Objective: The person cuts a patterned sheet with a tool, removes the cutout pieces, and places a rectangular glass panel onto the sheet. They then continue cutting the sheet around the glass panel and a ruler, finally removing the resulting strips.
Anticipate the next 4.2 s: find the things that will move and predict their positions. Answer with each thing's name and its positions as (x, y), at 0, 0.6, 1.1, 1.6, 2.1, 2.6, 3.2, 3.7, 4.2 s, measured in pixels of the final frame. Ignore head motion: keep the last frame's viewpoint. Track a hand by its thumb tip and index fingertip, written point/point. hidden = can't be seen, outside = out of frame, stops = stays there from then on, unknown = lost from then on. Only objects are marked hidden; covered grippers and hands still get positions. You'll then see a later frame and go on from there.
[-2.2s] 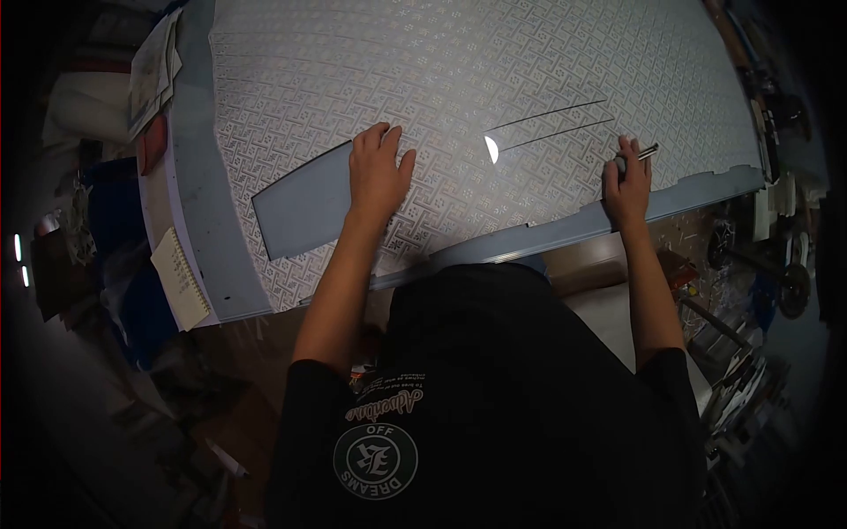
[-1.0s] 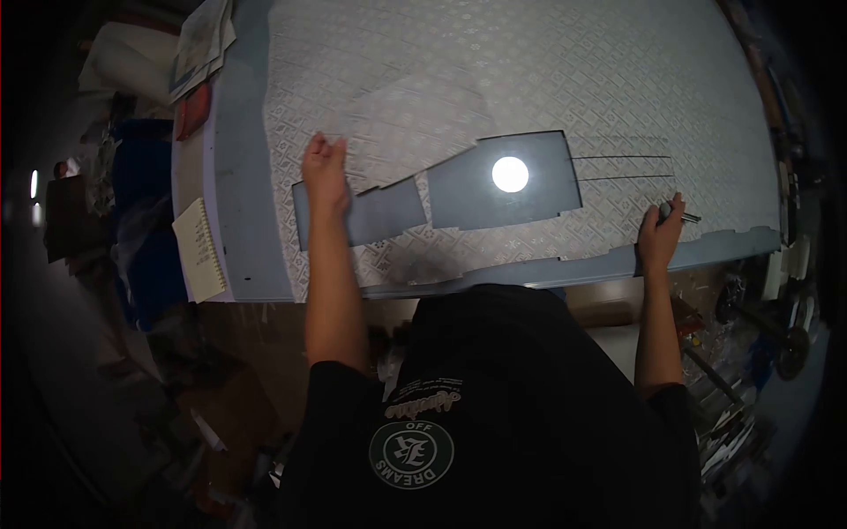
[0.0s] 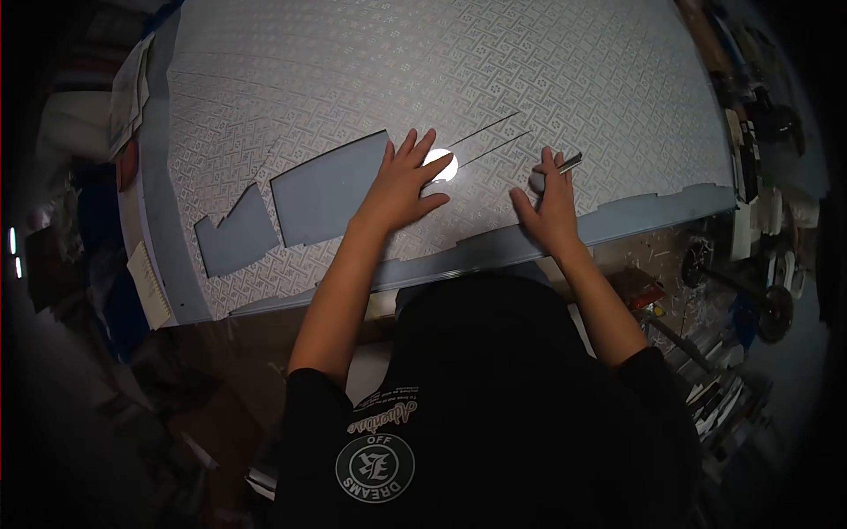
grey utility knife: (556, 169) (543, 173) (559, 140) (562, 150) (558, 145) (556, 145) (557, 145) (558, 145) (564, 156)
clear glass template panel with two black lines: (474, 140) (501, 160) (481, 153) (478, 154) (474, 145) (472, 143) (473, 144) (477, 145) (481, 155)
left hand: (440, 196)/(447, 152) (459, 197)/(453, 168) (446, 209)/(426, 178) (439, 200)/(419, 169) (437, 187)/(419, 158) (438, 188)/(416, 161) (437, 189)/(395, 157) (436, 191)/(393, 158) (441, 202)/(406, 170)
right hand: (516, 192)/(550, 150) (519, 217)/(528, 160) (534, 181)/(537, 136) (536, 179)/(546, 138) (535, 168)/(539, 134) (535, 169)/(536, 144) (536, 168)/(539, 153) (536, 169)/(540, 154) (542, 179)/(543, 151)

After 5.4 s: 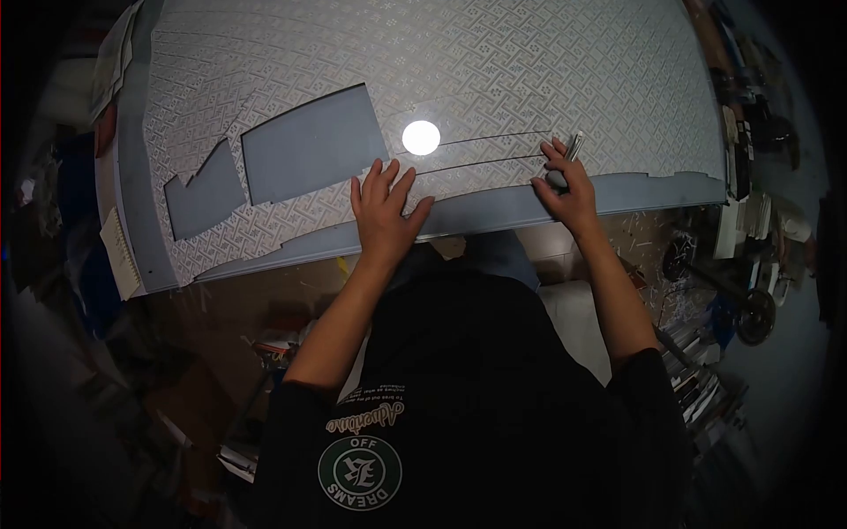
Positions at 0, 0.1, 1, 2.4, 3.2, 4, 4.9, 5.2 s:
right hand: (536, 180)/(548, 166) (535, 180)/(548, 166) (536, 175)/(544, 158) (537, 175)/(546, 164) (536, 175)/(545, 144) (534, 176)/(543, 155) stops

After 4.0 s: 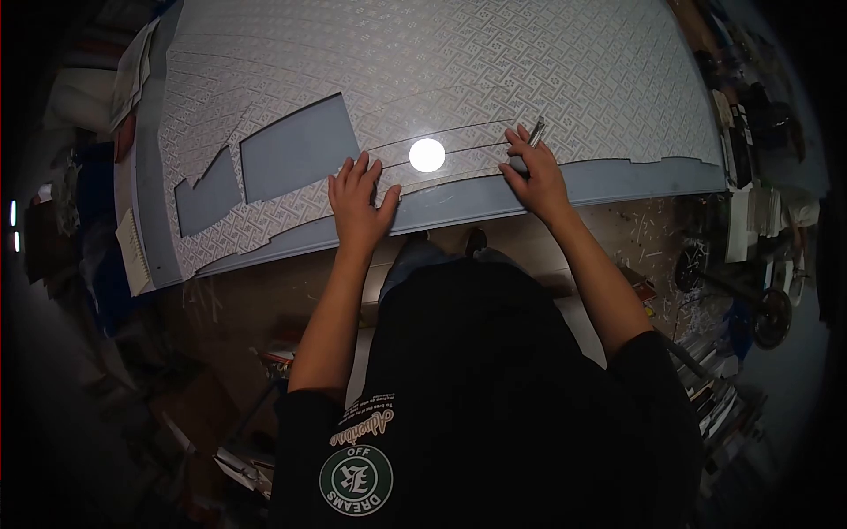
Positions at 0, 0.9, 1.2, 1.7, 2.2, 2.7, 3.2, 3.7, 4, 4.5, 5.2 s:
grey utility knife: (529, 143) (529, 143) (529, 141) (529, 142) (529, 142) (538, 144) (564, 176) (543, 173) (541, 173) (541, 173) (536, 164)
right hand: (503, 167)/(508, 144) (502, 167)/(512, 154) (502, 168)/(510, 151) (503, 167)/(508, 147) (506, 166)/(509, 145) (510, 163)/(518, 145) (561, 173)/(568, 166) (540, 178)/(547, 170) (536, 177)/(544, 170) (535, 175)/(545, 171) (530, 163)/(536, 159)

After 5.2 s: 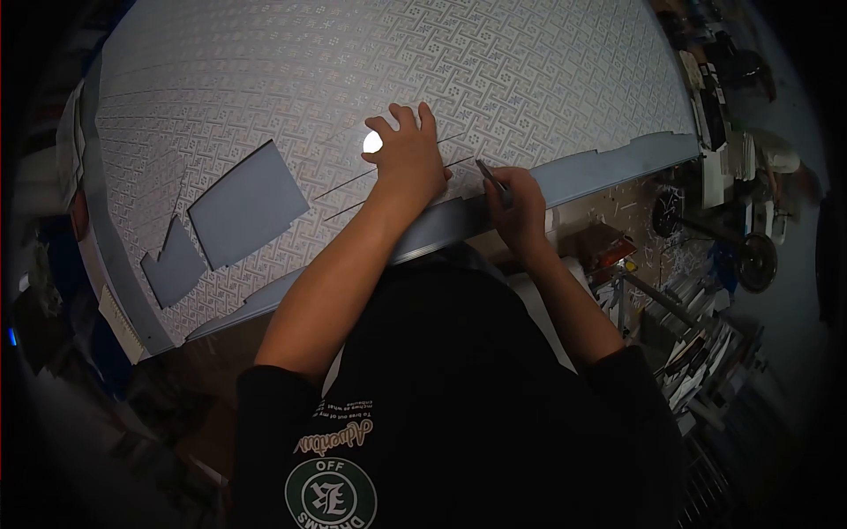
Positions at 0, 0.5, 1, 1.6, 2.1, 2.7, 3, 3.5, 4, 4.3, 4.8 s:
grey utility knife: (494, 181) (470, 114) (476, 100) (466, 83) (449, 88) (436, 110) (435, 114) (444, 88) (342, 121) (320, 135) (316, 139)
left hand: (441, 174)/(420, 106) (439, 173)/(420, 107) (437, 178)/(404, 119) (436, 178)/(405, 116) (438, 177)/(404, 115) (440, 174)/(401, 115) (439, 173)/(401, 116) (438, 177)/(374, 133) stops
right hand: (487, 181)/(493, 176) (464, 115)/(474, 109) (474, 104)/(479, 93) (469, 90)/(462, 81) (447, 99)/(442, 91) (432, 113)/(440, 103) (431, 115)/(437, 104) (446, 96)/(441, 85) (350, 123)/(342, 113) (324, 141)/(316, 131) (323, 143)/(316, 132)

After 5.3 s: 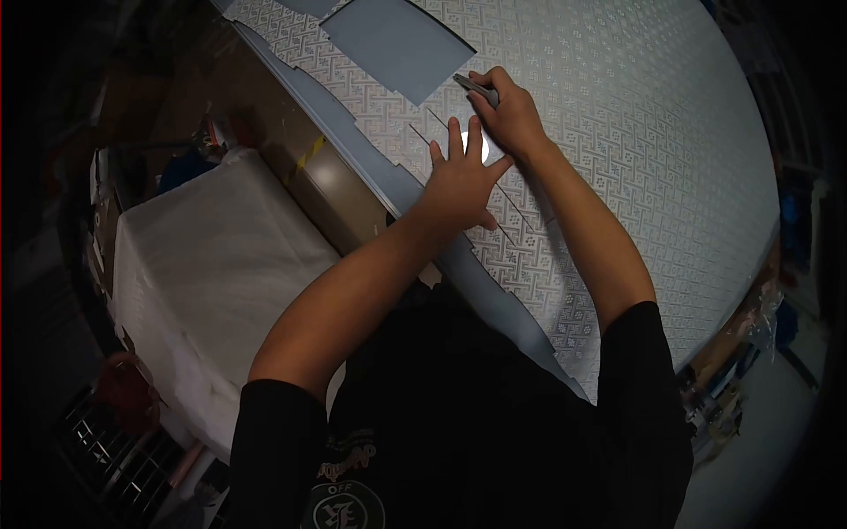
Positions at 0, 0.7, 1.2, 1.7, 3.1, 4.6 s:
grey utility knife: (476, 89) (515, 275) (507, 276) (482, 252) (407, 163) (425, 112)
left hand: (489, 227)/(515, 154) (488, 220)/(498, 139) (488, 220)/(496, 138) (483, 212)/(499, 136) (435, 137)/(481, 121) (460, 114)/(485, 128)
right hand: (473, 90)/(482, 82) (510, 282)/(513, 271) (506, 283)/(515, 276) (483, 255)/(486, 252) (404, 166)/(408, 155) (421, 110)/(430, 113)

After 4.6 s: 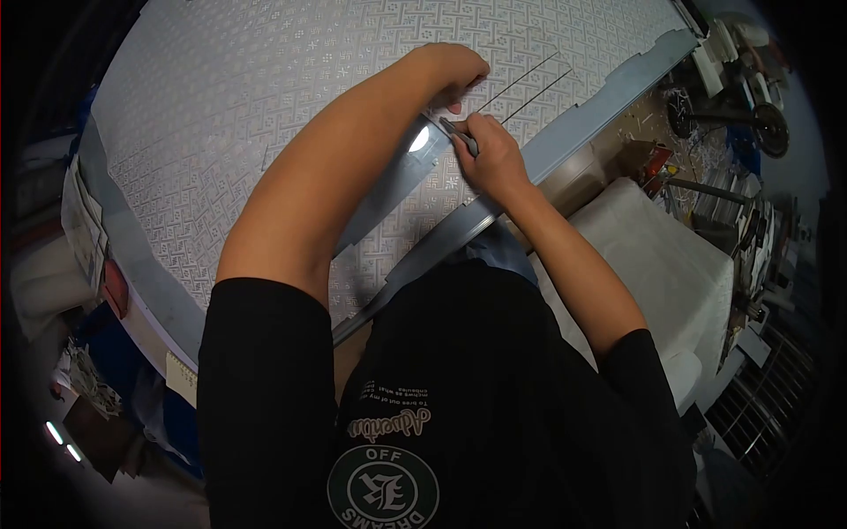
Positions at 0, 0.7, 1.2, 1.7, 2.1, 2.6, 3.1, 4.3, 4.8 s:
grey utility knife: (459, 135) (468, 98) (459, 87) (487, 112) (555, 112) (601, 49) (602, 43) (584, 3) (631, 30)
clear glass template panel with two black lines: (510, 86) (510, 86) (510, 86) (508, 88) (535, 71) (576, 24) (573, 12) (573, 17) (577, 35)
rectangular patterned sheet cutout: hidden hidden hidden (489, 91) (479, 97) (511, 62) (368, 33) (343, 26) (343, 26)
left hand: (448, 107)/(464, 84) (453, 87)/(469, 83) (452, 80)/(465, 72) (454, 78)/(448, 68) (451, 90)/(462, 71) (498, 73)/(479, 52) (382, 84)/(345, 104) (651, 70)/(638, 43) (588, 80)/(573, 60)
right hand: (455, 139)/(461, 130) (457, 101)/(466, 91) (455, 94)/(462, 83) (478, 120)/(485, 104) (543, 122)/(549, 97) (596, 60)/(596, 39) (596, 49)/(595, 30) (593, 13)/(578, 0) (629, 49)/(626, 31)

